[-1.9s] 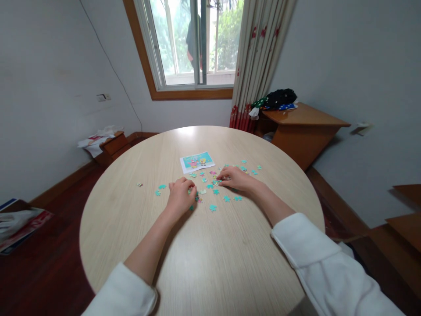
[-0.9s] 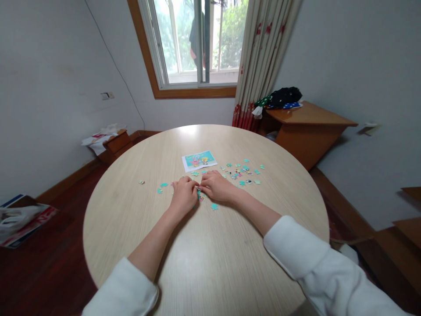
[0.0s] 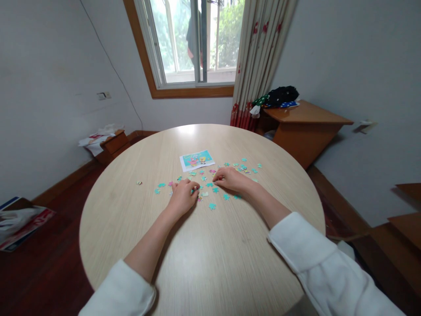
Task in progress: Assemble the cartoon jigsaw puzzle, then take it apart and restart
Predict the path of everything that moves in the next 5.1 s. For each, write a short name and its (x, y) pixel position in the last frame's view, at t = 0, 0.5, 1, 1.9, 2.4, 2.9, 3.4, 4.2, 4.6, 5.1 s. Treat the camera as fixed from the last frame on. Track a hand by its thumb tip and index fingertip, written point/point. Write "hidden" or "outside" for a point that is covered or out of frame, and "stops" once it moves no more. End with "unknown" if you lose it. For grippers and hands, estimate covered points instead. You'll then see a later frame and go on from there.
left hand: (197, 190)/(199, 189) (196, 192)/(198, 194) (190, 187)/(192, 188) (187, 180)/(186, 187) (170, 175)/(169, 182) (155, 178)/(147, 177) (126, 173)/(131, 170) unknown
right hand: (215, 183)/(212, 184) (215, 183)/(214, 183) (213, 174)/(211, 174) (217, 170)/(218, 172) (224, 167)/(224, 157) (232, 161)/(237, 153) (248, 159)/(255, 154) (250, 160)/(259, 154) stops

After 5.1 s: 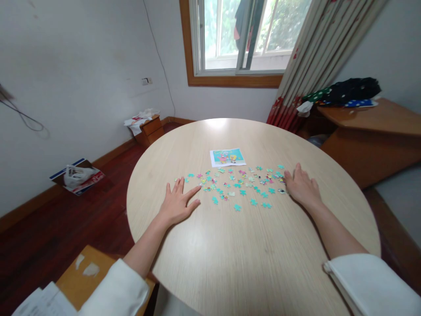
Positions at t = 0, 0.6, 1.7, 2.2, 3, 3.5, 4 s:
left hand: (198, 200)/(198, 187) (195, 197)/(195, 191) (191, 210)/(197, 206) (193, 206)/(200, 195) (196, 173)/(200, 175) (194, 174)/(197, 179) (185, 168)/(189, 171)
right hand: (285, 170)/(298, 165) (287, 175)/(294, 164) (207, 201)/(206, 190) (198, 189)/(197, 181) (210, 187)/(210, 177) (204, 193)/(203, 190) (202, 183)/(202, 184)

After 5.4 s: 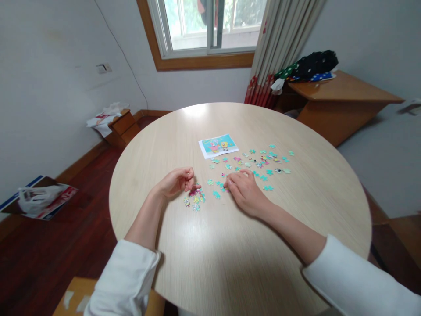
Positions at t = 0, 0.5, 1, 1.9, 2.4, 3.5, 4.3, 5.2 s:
left hand: (190, 177)/(186, 179) (190, 180)/(187, 182) (186, 174)/(183, 176) (182, 168)/(179, 170) (181, 167)/(179, 170) (182, 168)/(181, 170) (177, 165)/(172, 168) (176, 164)/(171, 167)
right hand: (229, 181)/(226, 188) (231, 186)/(230, 196) unknown

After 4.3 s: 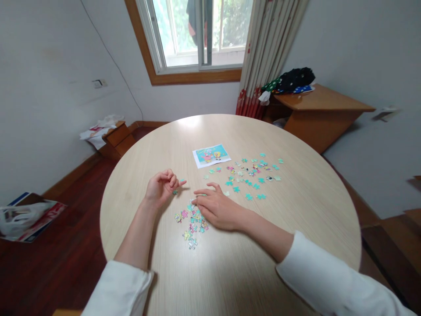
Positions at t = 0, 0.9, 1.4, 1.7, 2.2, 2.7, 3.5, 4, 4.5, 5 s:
left hand: (171, 177)/(166, 180) (169, 176)/(164, 179) (170, 176)/(165, 179) (169, 176)/(165, 179) (170, 176)/(165, 179) (176, 179)/(174, 181) (191, 189)/(202, 185) (198, 193)/(208, 187) (184, 184)/(189, 177) (182, 183)/(188, 175)
right hand: (200, 203)/(192, 206) (215, 184)/(212, 189) (205, 197)/(204, 204) (220, 187)/(215, 194) (213, 193)/(202, 189) (204, 202)/(198, 204) (235, 180)/(232, 187) (218, 182)/(212, 181) (210, 198)/(204, 199) (217, 181)/(214, 182)

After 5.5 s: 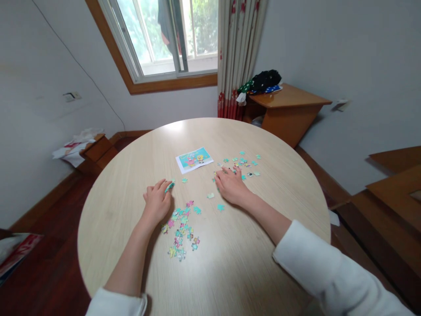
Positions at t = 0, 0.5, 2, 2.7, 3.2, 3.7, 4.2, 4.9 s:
turquoise puzzle piece: (220, 207) (220, 207) (220, 207) (220, 207) (220, 207) (207, 200) hidden hidden
pale green puzzle piece: (210, 196) hidden (200, 194) hidden hidden hidden hidden hidden
turquoise puzzle piece: hidden hidden hidden (220, 189) (199, 190) hidden hidden hidden
whitish mint puzzle piece: hidden hidden hidden hidden hidden hidden (222, 178) (197, 189)
left hand: (167, 191)/(171, 182) (166, 191)/(173, 183) (169, 192)/(177, 190) (171, 193)/(176, 193) (186, 203)/(197, 197) (183, 198)/(193, 192) (173, 191)/(181, 185) (178, 193)/(186, 186)
right hand: (215, 177)/(214, 179) (203, 191)/(201, 197) (208, 194)/(203, 201) (223, 185)/(226, 196) (221, 189)/(222, 198) (214, 208)/(217, 218) (228, 184)/(228, 193) (220, 183)/(218, 189)

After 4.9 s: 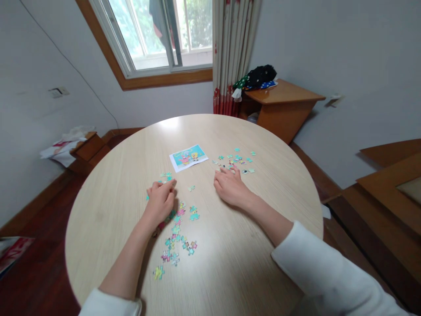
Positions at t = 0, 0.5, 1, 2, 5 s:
whitish mint puzzle piece: (191, 188) (193, 183) (190, 181) stops
left hand: (172, 192)/(180, 185) (183, 203)/(195, 190) (179, 199)/(188, 192) (181, 202)/(191, 188) (182, 199)/(189, 199)

